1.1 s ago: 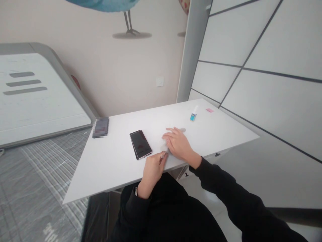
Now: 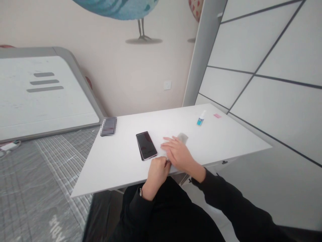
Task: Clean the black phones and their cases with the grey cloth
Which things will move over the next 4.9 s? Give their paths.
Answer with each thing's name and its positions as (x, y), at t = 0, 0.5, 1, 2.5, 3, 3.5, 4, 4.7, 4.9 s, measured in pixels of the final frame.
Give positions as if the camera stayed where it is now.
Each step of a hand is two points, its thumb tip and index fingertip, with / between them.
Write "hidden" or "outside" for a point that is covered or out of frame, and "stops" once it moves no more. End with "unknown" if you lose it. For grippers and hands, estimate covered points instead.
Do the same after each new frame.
right hand: (168, 149)/(160, 149) (169, 146)/(163, 149) (172, 144)/(165, 147) (171, 140)/(165, 142) (170, 141)/(163, 144) (170, 139)/(162, 141) (168, 143)/(159, 143) (169, 144)/(161, 139) (173, 139)/(168, 130)

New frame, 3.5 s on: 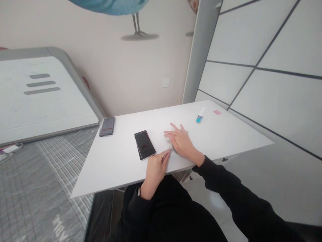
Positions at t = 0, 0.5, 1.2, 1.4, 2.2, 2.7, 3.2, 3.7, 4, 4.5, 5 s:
grey cloth: (174, 142) (173, 142) (176, 141) (176, 142) (175, 145) (176, 154) (177, 149) (165, 155) (167, 147) (165, 147) (163, 145)
clear phone case: (171, 148) (168, 149) (169, 149) (171, 146) (169, 150) (172, 150) (169, 152) (166, 154) (164, 155) (163, 156) (162, 154)
left hand: (167, 155)/(171, 154) (166, 155)/(169, 155) (167, 156)/(168, 157) (168, 155)/(170, 156) (167, 156)/(169, 156) (174, 154)/(178, 147) unknown
right hand: (168, 138)/(161, 140) (167, 141)/(158, 141) (168, 143)/(160, 138) (171, 137)/(167, 128) (167, 142)/(163, 144) (178, 138)/(162, 146) (162, 153)/(153, 152) (156, 153)/(154, 152) (158, 143)/(163, 143) (156, 146)/(157, 142) (154, 149)/(156, 141)

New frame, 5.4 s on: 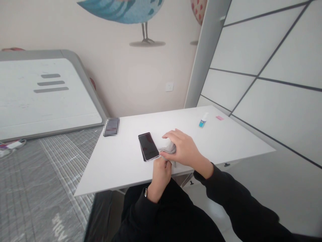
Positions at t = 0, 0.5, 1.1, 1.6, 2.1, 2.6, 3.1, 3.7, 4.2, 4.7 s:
grey cloth: (169, 147) (169, 148) (171, 156) (171, 156) (172, 156) (173, 154) (172, 155) (177, 146) (179, 149) (180, 146)
clear phone case: (166, 157) (165, 157) (164, 156) (164, 156) (165, 155) (165, 157) (167, 158) (176, 155) (175, 156) (177, 154)
left hand: (167, 160)/(170, 167) (167, 160)/(169, 166) (169, 159)/(171, 166) (169, 160)/(171, 166) (168, 160)/(171, 166) (169, 161)/(171, 168) (171, 160)/(173, 169) (173, 162)/(176, 162) (172, 163)/(175, 167) (174, 161)/(176, 161)
right hand: (159, 151)/(161, 142) (161, 149)/(162, 143) (165, 151)/(160, 157) (165, 151)/(160, 155) (164, 153)/(159, 154) (165, 155)/(163, 157) (170, 156)/(174, 161) (177, 145)/(170, 148) (177, 147)/(172, 151) (179, 142)/(174, 146)

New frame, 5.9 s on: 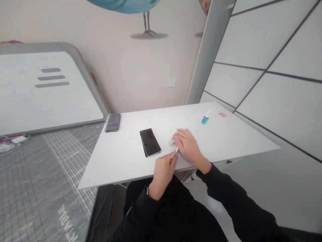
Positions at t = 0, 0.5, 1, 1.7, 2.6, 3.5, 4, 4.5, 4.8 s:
grey cloth: (178, 141) (181, 138) (180, 135) (169, 153) (180, 141) (171, 151) (170, 150) (170, 153) (174, 144)
right hand: (176, 140)/(170, 143) (180, 138)/(173, 138) (181, 135)/(175, 137) (168, 151)/(163, 150) (182, 136)/(176, 138) (171, 152)/(164, 150) (171, 149)/(163, 149) (171, 149)/(162, 149) (172, 143)/(165, 145)

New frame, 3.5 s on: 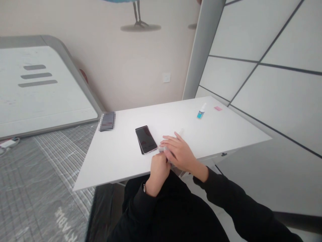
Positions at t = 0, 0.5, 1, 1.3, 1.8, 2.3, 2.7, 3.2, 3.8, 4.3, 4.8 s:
grey cloth: (167, 148) (166, 147) (167, 150) (170, 141) (184, 136) (180, 139) (181, 139) (183, 138) (176, 147) (179, 153) (180, 155)
clear phone case: (172, 145) (171, 142) (172, 142) (170, 148) (178, 144) (176, 152) (176, 151) (176, 150) (174, 149) (180, 146) (179, 146)
left hand: (169, 154)/(172, 159) (168, 155)/(171, 158) (167, 155)/(170, 159) (168, 154)/(170, 158) (171, 154)/(176, 149) (174, 159)/(172, 144) (175, 160)/(167, 139) (176, 161)/(163, 137) stops
right hand: (167, 148)/(160, 146) (167, 146)/(159, 146) (167, 146)/(158, 146) (168, 140)/(162, 142) (181, 125)/(180, 131) (172, 158)/(169, 148) (180, 148)/(175, 143) (178, 150)/(175, 144) (173, 164)/(169, 152) (175, 171)/(170, 158) (176, 170)/(170, 158)

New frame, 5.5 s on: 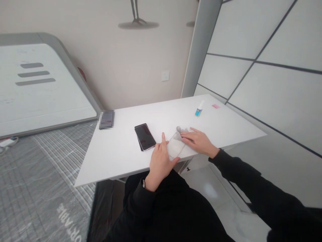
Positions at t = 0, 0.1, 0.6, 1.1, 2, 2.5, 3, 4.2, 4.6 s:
grey cloth: (184, 134) (178, 141) (178, 151) (182, 135) (177, 148) (179, 145) (178, 147) (181, 140) (177, 150)
right hand: (180, 144)/(176, 142) (175, 155)/(171, 148) (177, 163)/(171, 152) (177, 156)/(172, 144) (177, 160)/(171, 146) (178, 160)/(171, 146) (180, 163)/(172, 147) (180, 161)/(172, 147) (180, 163)/(173, 147)

